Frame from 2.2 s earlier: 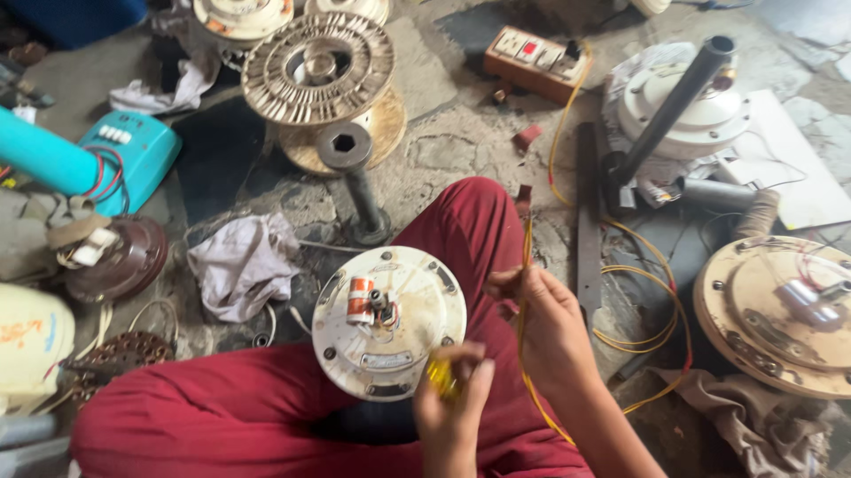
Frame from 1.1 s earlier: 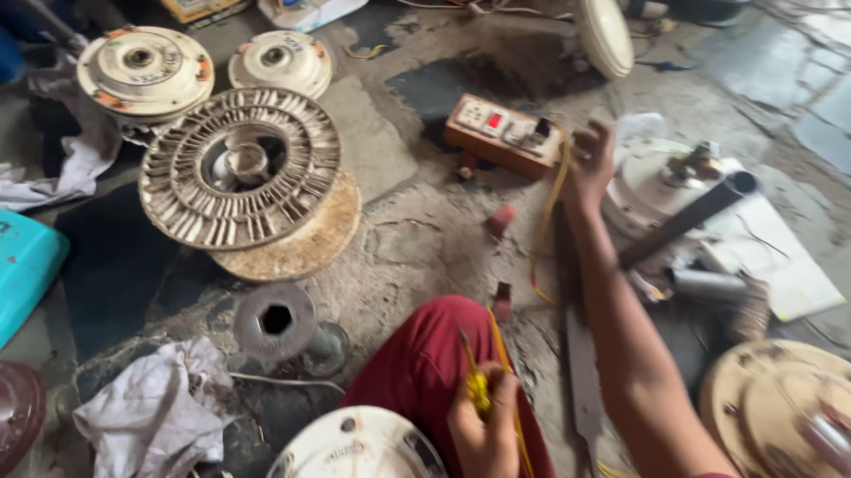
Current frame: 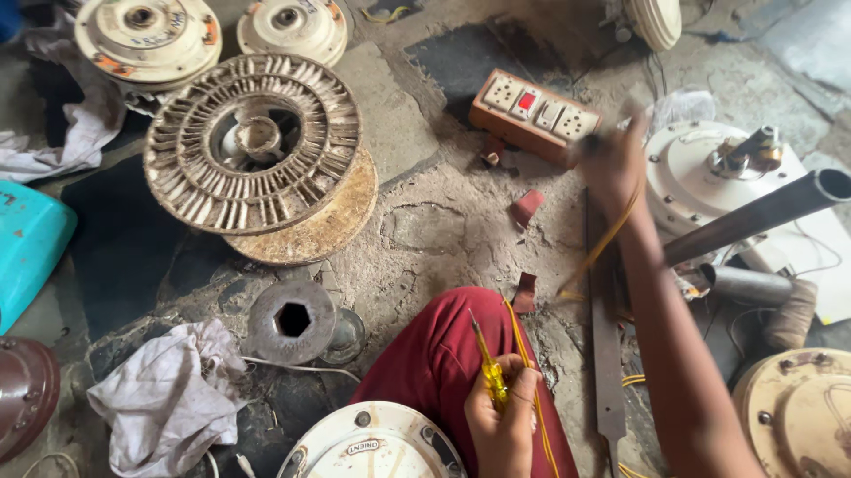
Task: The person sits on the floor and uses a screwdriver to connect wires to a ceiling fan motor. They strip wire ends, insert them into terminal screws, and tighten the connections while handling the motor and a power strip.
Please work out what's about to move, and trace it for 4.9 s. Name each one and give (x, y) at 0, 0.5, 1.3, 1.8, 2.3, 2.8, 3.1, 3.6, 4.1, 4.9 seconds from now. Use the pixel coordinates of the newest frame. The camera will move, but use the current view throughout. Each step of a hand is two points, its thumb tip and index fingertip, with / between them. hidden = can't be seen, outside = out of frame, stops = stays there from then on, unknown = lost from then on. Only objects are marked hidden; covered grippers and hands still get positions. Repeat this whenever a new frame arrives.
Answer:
yellow tester screwdriver: (491, 372) (517, 415) outside outside outside outside outside outside outside outside
yellow twin wire with black plug: (528, 369) (565, 444) outside outside outside outside outside outside outside outside
left hand: (531, 370)/(530, 367) (559, 446)/(567, 443) outside outside outside outside outside outside outside outside
right hand: (583, 145)/(619, 111) (632, 412)/(625, 331) outside outside/(674, 477) outside outside/(691, 449) outside (661, 412)/(654, 457) outside/(535, 471) outside/(523, 438)

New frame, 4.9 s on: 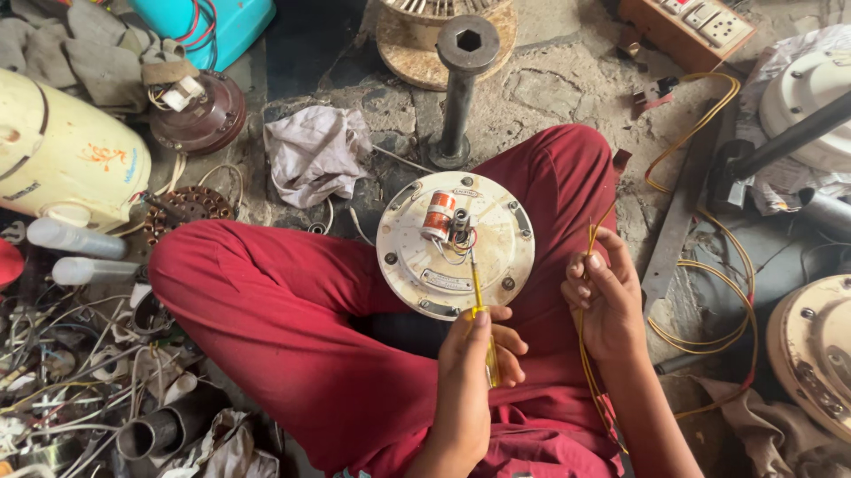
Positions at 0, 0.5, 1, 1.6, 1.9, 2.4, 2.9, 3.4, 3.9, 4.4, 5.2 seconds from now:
yellow tester screwdriver: (480, 313) (545, 203) (505, 175) (484, 171) (477, 171) (484, 167) (491, 284) (463, 273) (470, 258) (462, 240) (470, 307)
yellow twin wire with black plug: (585, 272) (595, 262) (600, 262) (597, 262) (593, 264) (596, 263) (597, 265) (601, 264) (595, 259) stops
left hand: (479, 317)/(507, 316) (564, 198)/(564, 195) (517, 152)/(511, 153) (493, 144)/(487, 140) (484, 145)/(479, 142) (474, 151)/(465, 138) (476, 245)/(493, 237) (453, 261)/(481, 267) (456, 238)/(493, 259) (503, 248)/(491, 263) (477, 304)/(499, 327)
right hand: (596, 261)/(596, 234) (605, 251)/(607, 229) (614, 254)/(632, 229) (611, 255)/(624, 229) (611, 254)/(624, 229) (608, 256)/(621, 230) (615, 256)/(627, 229) (612, 259)/(625, 233) (611, 253)/(620, 227) stops

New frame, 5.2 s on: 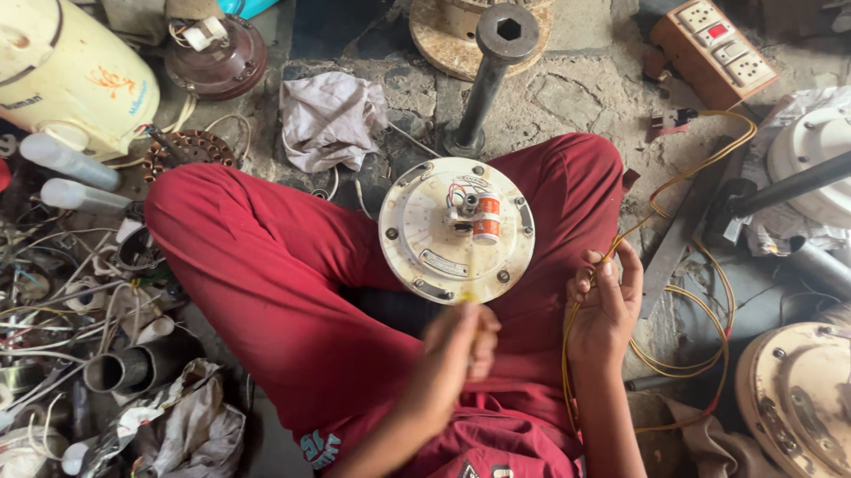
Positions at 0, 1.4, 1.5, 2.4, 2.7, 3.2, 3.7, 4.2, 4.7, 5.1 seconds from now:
yellow tester screwdriver: (468, 300) (442, 171) (427, 181) (422, 221) (413, 216) (439, 216) (446, 235) (439, 258) stops
yellow twin wire with black plug: (593, 274) (592, 273) (592, 274) (591, 277) (592, 274) (591, 274) (581, 289) (564, 277) (565, 266) (577, 216)
white ceiling fan motor with orange capacitor: (456, 231) (456, 231) (456, 231) (464, 237) (461, 237) (457, 238) (453, 241) (439, 253) stops
left hand: (476, 298)/(492, 324) (431, 161)/(446, 156) (418, 179)/(430, 171) (419, 229)/(418, 206) (418, 226)/(421, 206) (447, 222)/(442, 208) (468, 236)/(457, 244) (545, 269)/(537, 257) (550, 262)/(543, 267) (576, 203)/(575, 211)
right hand: (608, 268)/(623, 243) (607, 270)/(620, 245) (610, 271)/(623, 245) (607, 269)/(619, 244) (607, 270)/(619, 244) (603, 270)/(616, 246) (591, 270)/(615, 245) (566, 273)/(606, 254) (575, 256)/(604, 235) (619, 192)/(635, 171)

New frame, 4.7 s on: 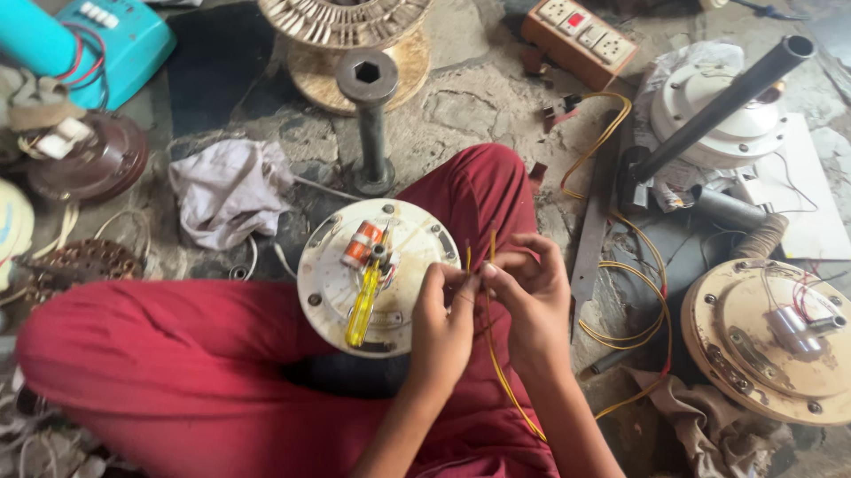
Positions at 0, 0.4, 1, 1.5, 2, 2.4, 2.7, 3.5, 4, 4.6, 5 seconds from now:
yellow twin wire with black plug: (484, 281) (485, 227) (488, 208) (491, 199) (491, 198) (487, 200) (507, 163) (544, 179) (542, 185) (538, 185) (545, 185)
left hand: (470, 281)/(466, 286) (481, 216)/(482, 223) (499, 174)/(498, 176) (495, 175)/(494, 174) (495, 174)/(494, 174) (496, 173)/(494, 172) (508, 159)/(510, 161) (536, 176)/(533, 179) (538, 177)/(533, 181) (534, 182)/(530, 178) (539, 190)/(534, 183)
right hand: (490, 272)/(511, 243) (515, 197)/(525, 173) (549, 128)/(556, 111) (637, 20)/(641, 0) (631, 10)/outside (630, 11)/outside (562, 139)/(590, 96) (554, 166)/(594, 148) (556, 170)/(598, 152) (549, 173)/(557, 159) (552, 178)/(558, 158)

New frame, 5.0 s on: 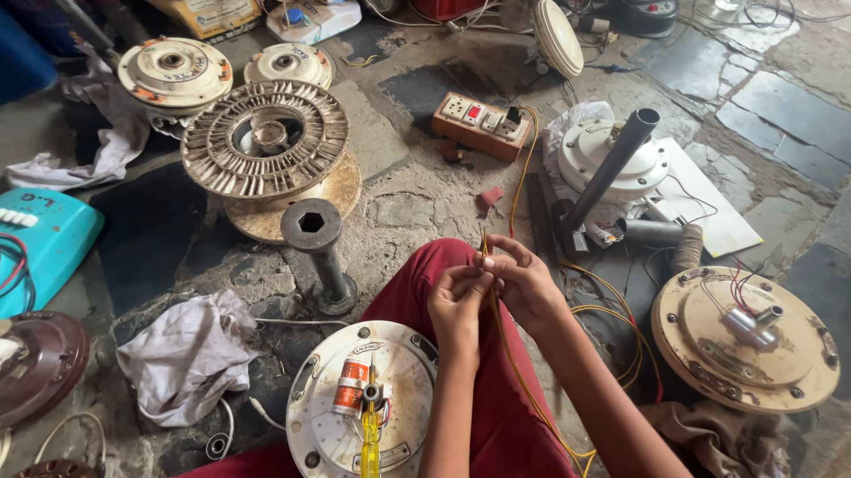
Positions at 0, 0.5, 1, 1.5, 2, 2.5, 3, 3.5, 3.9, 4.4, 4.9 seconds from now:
yellow tester screwdriver: (371, 425) (371, 425) (371, 425) (371, 425) (371, 425) (371, 425) (371, 425) (360, 408) (363, 412) (365, 407) (367, 406)
yellow twin wire with black plug: (488, 268) (495, 288) (497, 288) (494, 298) (489, 300) (493, 317) (484, 359) (457, 389) (453, 381) (448, 380) (444, 384)
white ceiling fan motor with orange capacitor: (366, 404) (366, 404) (366, 404) (366, 404) (366, 404) (366, 404) (366, 404) (364, 387) stops
left hand: (484, 275)/(478, 270) (493, 287)/(492, 281) (494, 294)/(490, 288) (487, 299)/(485, 287) (467, 310)/(467, 297) (480, 306)/(485, 303) outside/(460, 462) (373, 453)/outside (376, 443)/(403, 465) (382, 430)/(407, 463) (395, 424)/(419, 454)
right hand: (492, 261)/(490, 239) (498, 275)/(495, 257) (496, 275)/(503, 253) (491, 287)/(476, 284) (486, 295)/(480, 293) (488, 316)/(473, 327) (482, 364)/(474, 370) (455, 394)/(456, 392) (452, 390)/(452, 385) (449, 389)/(447, 384) (441, 390)/(443, 387)

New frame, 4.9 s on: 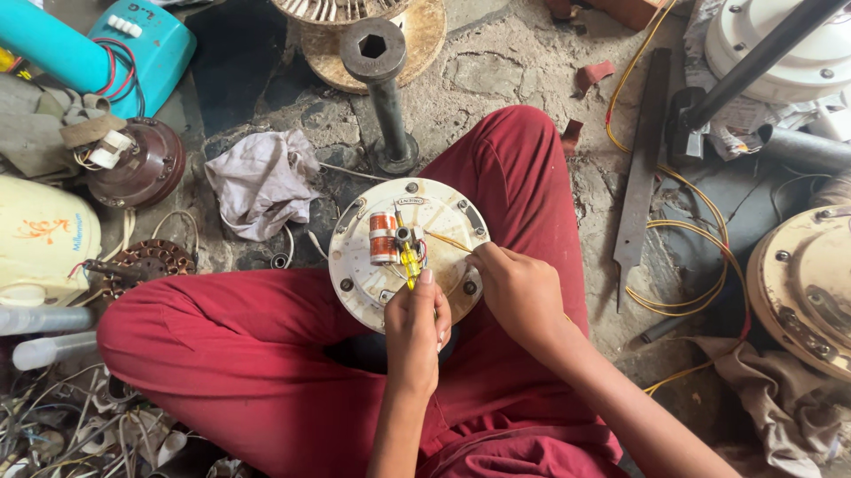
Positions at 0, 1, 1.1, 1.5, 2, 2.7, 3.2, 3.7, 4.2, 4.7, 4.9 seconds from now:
yellow tester screwdriver: (410, 264) (405, 262) (404, 262) (400, 270) (386, 277) (384, 286) (391, 284) (391, 281) (398, 268) (408, 264) (406, 254)
yellow twin wire with black plug: (481, 256) (486, 263) (486, 265) (481, 275) (475, 284) (474, 291) (483, 285) (480, 284) (502, 253) (539, 141) (526, 153)
white ceiling fan motor with orange capacitor: (410, 256) (423, 240) (423, 241) (421, 253) (404, 274) (403, 293) (411, 294) (410, 287) (417, 265) (409, 235) (405, 226)
left hand: (423, 273)/(438, 306) (422, 280)/(437, 310) (421, 281)/(436, 312) (415, 288)/(432, 322) (404, 300)/(420, 334) (400, 310)/(415, 346) (406, 311)/(418, 348) (406, 308)/(418, 343) (411, 295)/(423, 327) (420, 279)/(431, 311) (415, 270)/(429, 299)
right hand: (477, 261)/(480, 259) (480, 265)/(487, 266) (479, 267)/(488, 271) (474, 279)/(485, 280) (468, 289)/(476, 290) (464, 297)/(480, 298) (473, 294)/(492, 297) (472, 294)/(488, 293) (495, 262)/(501, 262) (535, 130)/(529, 159) (521, 147)/(512, 173)

